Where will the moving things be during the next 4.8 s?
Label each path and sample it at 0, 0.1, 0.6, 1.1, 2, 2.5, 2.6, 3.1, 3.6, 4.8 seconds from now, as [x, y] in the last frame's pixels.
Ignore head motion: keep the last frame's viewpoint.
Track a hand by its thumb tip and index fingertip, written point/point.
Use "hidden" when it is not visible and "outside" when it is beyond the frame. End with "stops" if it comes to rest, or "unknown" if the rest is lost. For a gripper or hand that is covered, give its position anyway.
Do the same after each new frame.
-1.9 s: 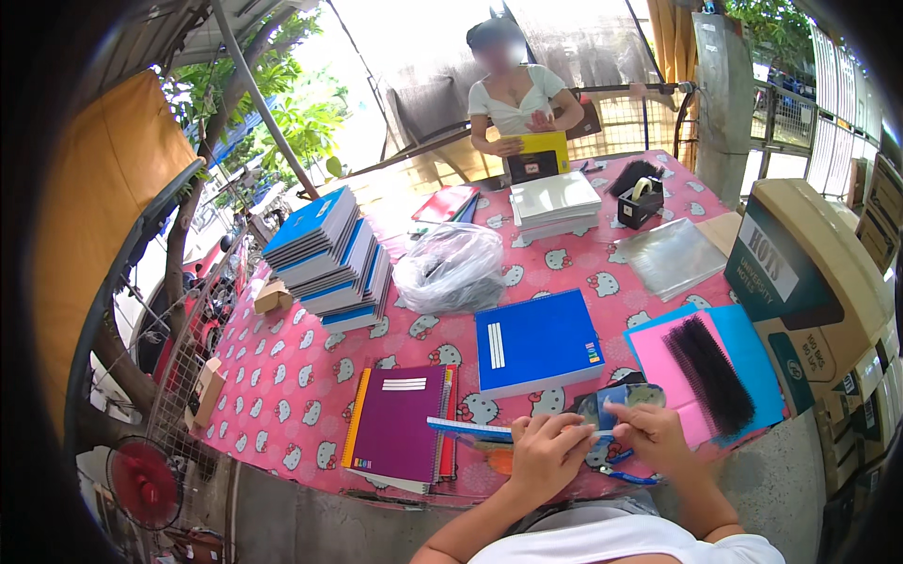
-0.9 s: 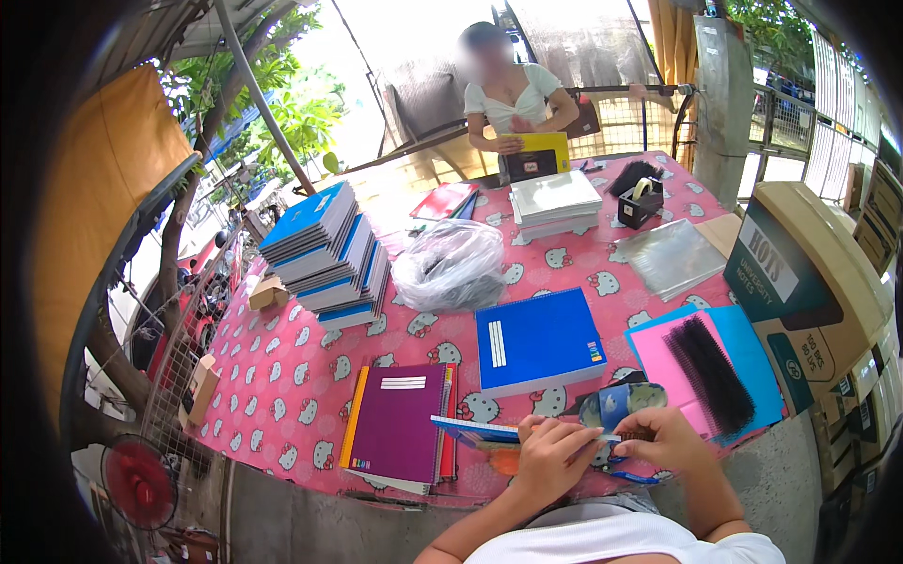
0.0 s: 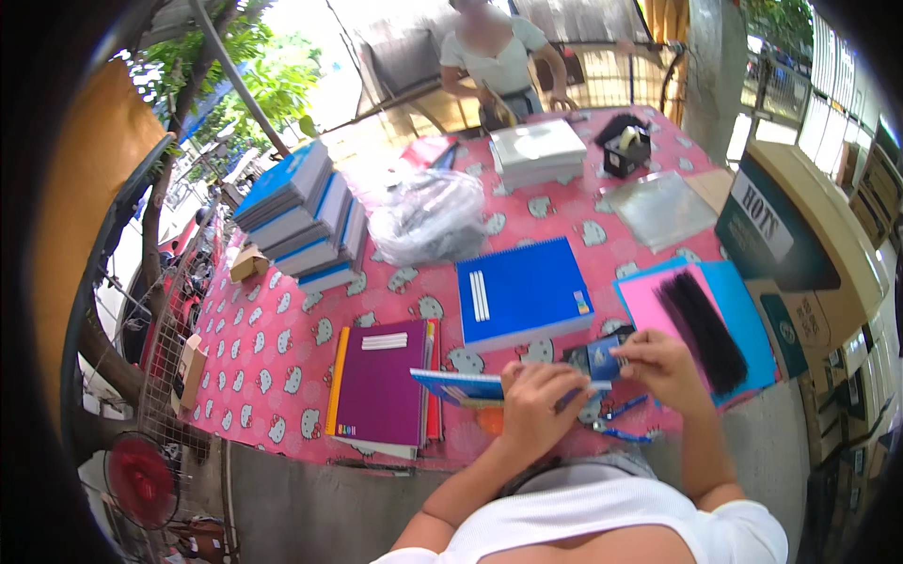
black spiral coil: [663, 358] [655, 355] [676, 364] [679, 389] [672, 387] [673, 372] [671, 392] [670, 382] [671, 374] [671, 382]
right hand: [619, 373]/[616, 354] [616, 374]/[612, 356] [614, 395]/[604, 382] [612, 399]/[614, 382] [611, 395]/[614, 380] [603, 394]/[608, 384] [602, 392]/[607, 384] [596, 400]/[600, 382] [603, 399]/[605, 380] [601, 395]/[609, 382]

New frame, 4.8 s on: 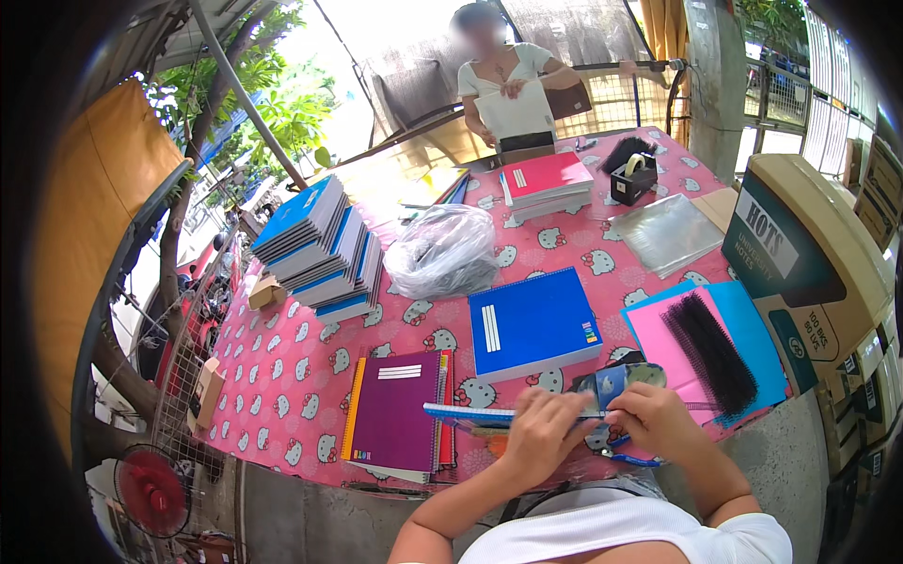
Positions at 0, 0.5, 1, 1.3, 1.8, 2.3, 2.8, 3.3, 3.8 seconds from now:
light blue notebook: [505, 417] [500, 422] [501, 423] [501, 424] [501, 426] [510, 423] [517, 423] [525, 418] [526, 418]
blue slipper: [618, 382] [618, 382] [618, 382] [618, 382] [618, 382] [615, 376] [646, 362] [570, 372] [548, 360]
black spiral coil: [677, 407] [673, 398] [669, 394] [665, 409] [657, 406] [622, 406] [622, 406] [607, 405] [607, 400]
left hand: [590, 427]/[588, 405] [581, 425]/[573, 412] [582, 424]/[574, 412] [578, 425]/[573, 402] [570, 427]/[564, 403] [575, 424]/[559, 411] [572, 420]/[555, 407] [530, 417]/[508, 405] [513, 417]/[490, 401]
right hand: [606, 422]/[615, 410] [599, 425]/[603, 406] [594, 418]/[599, 404] [589, 422]/[595, 409] [585, 424]/[588, 410] [639, 393]/[641, 371] [617, 388]/[600, 365] [589, 387]/[565, 366] [564, 386]/[547, 361]

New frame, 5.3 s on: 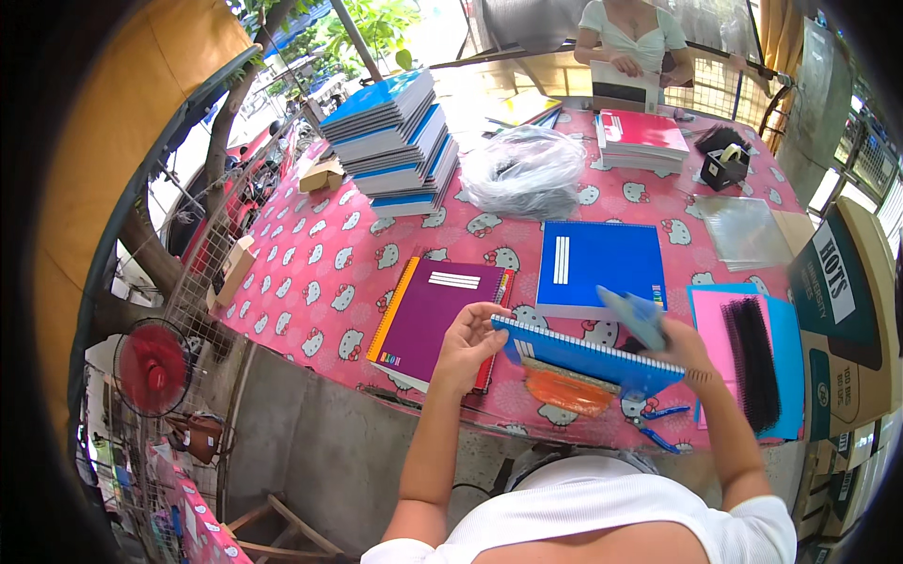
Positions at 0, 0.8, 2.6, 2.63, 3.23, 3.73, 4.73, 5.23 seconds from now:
light blue notebook: [586, 360] [627, 341] [432, 317] [432, 317] [432, 317] [432, 317] [453, 330] [435, 379]
stack of multicolored spiral notebooks: [435, 321] [435, 321] [435, 321] [435, 321] [435, 321] [435, 321] [443, 340] [438, 353]
blue slipper: [635, 319] [661, 362] stops
blue-handled pliers: [656, 424] [678, 433] [649, 425] stops
black spiral coil: [600, 348] [649, 320] hidden hidden hidden hidden hidden hidden
left hand: [501, 324]/[499, 312] [607, 322]/[588, 313] [361, 321]/[355, 324] [363, 326]/[353, 327] [516, 305]/[490, 272] [379, 278]/[367, 285] [426, 296]/[437, 299] [394, 348]/[420, 297]
right hand: [643, 355]/[650, 332] [669, 448]/[682, 420] [658, 252]/[666, 247] [654, 255]/[665, 250] [642, 270]/[669, 264] [505, 395]/[514, 338] [471, 327]/[507, 333] [420, 422]/[495, 410]

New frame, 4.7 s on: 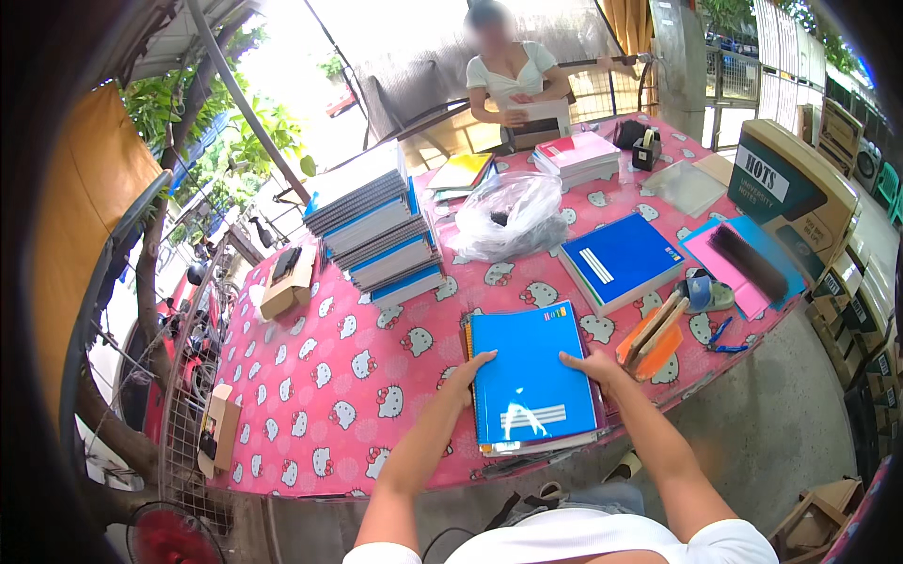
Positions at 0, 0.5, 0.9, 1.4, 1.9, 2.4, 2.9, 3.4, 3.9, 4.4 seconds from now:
light blue notebook: [531, 374] [578, 402] [582, 416] [570, 419] [565, 417] [562, 426] [570, 427] [575, 423] [522, 385] [488, 394]
stack of multicolored spiral notebooks: [533, 384] [583, 368] [596, 385] [582, 386] [584, 390] [579, 398] [584, 393] [588, 391] [526, 388] [493, 396]
left hand: [498, 350]/[496, 356] [532, 394]/[521, 339] [547, 395]/[545, 351] [520, 387]/[525, 327] [519, 332]/[525, 298] [527, 402]/[529, 319] [535, 401]/[539, 329] [541, 413]/[542, 363] [493, 375]/[486, 372] [457, 387]/[455, 389]
right hand: [561, 353]/[577, 351] [602, 438]/[649, 384] [602, 450]/[669, 398] [589, 447]/[671, 386] [588, 446]/[671, 392] [589, 451]/[671, 396] [593, 452]/[673, 398] [594, 454]/[636, 409] [554, 394]/[566, 369] [540, 399]/[549, 363]

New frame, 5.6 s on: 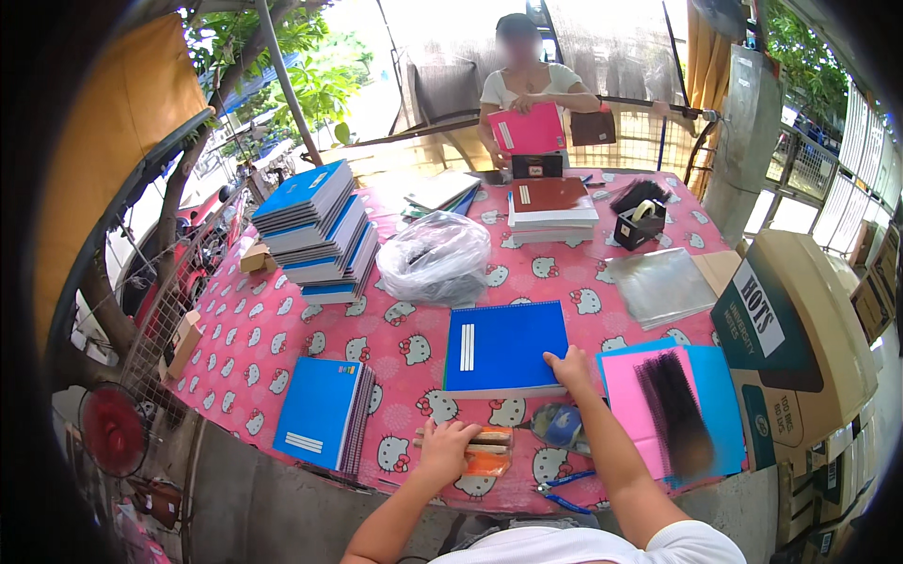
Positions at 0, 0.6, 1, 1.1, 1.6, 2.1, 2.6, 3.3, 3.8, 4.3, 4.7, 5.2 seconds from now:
dark blue notebook: [506, 347] [499, 334] [495, 341] [492, 350] [468, 417] [460, 430] [447, 430] [436, 425] stops
orange and wood notebook holder: [474, 448] [426, 448] stops
black spiral coil: hidden hidden hidden hidden hidden hidden [648, 382] [612, 444] [613, 442] [617, 443] [610, 444] [610, 446]
left hand: [469, 454]/[478, 428] [451, 337]/[435, 319] [444, 341]/[438, 325] [430, 348]/[425, 332] [398, 409]/[386, 392] [493, 438]/[483, 388] [512, 431]/[512, 421] [518, 439]/[515, 427] [517, 443]/[514, 433] [517, 446]/[514, 437] [513, 443]/[512, 430] [511, 442]/[509, 437]
right hand: [545, 353]/[568, 352] [556, 353]/[572, 337] [550, 375]/[563, 350] [547, 392]/[559, 366] [526, 447]/[528, 438] [520, 462]/[527, 445] [641, 396]/[650, 391] [542, 438]/[544, 422] [544, 439]/[544, 423] [542, 449]/[538, 439] [538, 443]/[543, 434] [534, 442]/[537, 437]

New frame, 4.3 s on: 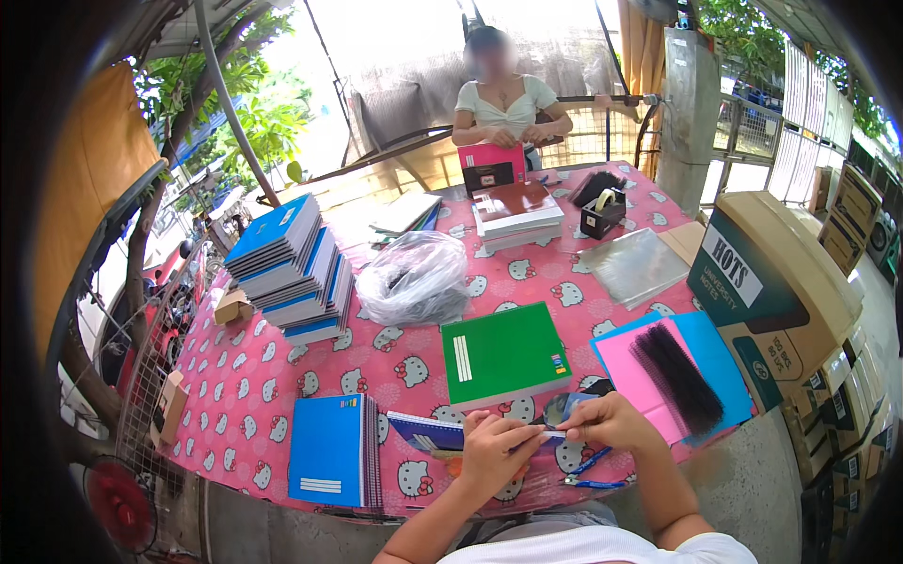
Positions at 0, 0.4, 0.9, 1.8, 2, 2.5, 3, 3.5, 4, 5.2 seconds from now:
blue slipper: [576, 410] [576, 410] [576, 410] [576, 410] [576, 410] [576, 410] [582, 411] [559, 392] [563, 383] [465, 403]
dark blue notebook: [464, 437] [464, 438] [464, 438] [462, 439] [461, 439] [458, 441] [462, 444] [472, 444] [467, 443] [487, 439]
black spiral coil: [635, 413] [630, 415] [630, 417] [624, 416] [625, 411] [617, 422] [584, 439] [580, 434] [561, 433] [536, 434]
left hand: [543, 438]/[538, 430] [538, 436]/[535, 423] [536, 436]/[533, 431] [533, 437]/[533, 432] [531, 438]/[529, 419] [526, 442]/[520, 424] [528, 446]/[514, 430] [526, 449]/[510, 440] [517, 446]/[497, 425] [439, 436]/[418, 420]
right hand: [566, 435]/[560, 427] [563, 430]/[566, 420] [558, 430]/[560, 425] [545, 436]/[556, 424] [544, 434]/[553, 423] [551, 433]/[553, 426] [601, 434]/[610, 403] [570, 416]/[561, 383] [558, 423]/[545, 395] [492, 406]/[472, 382]

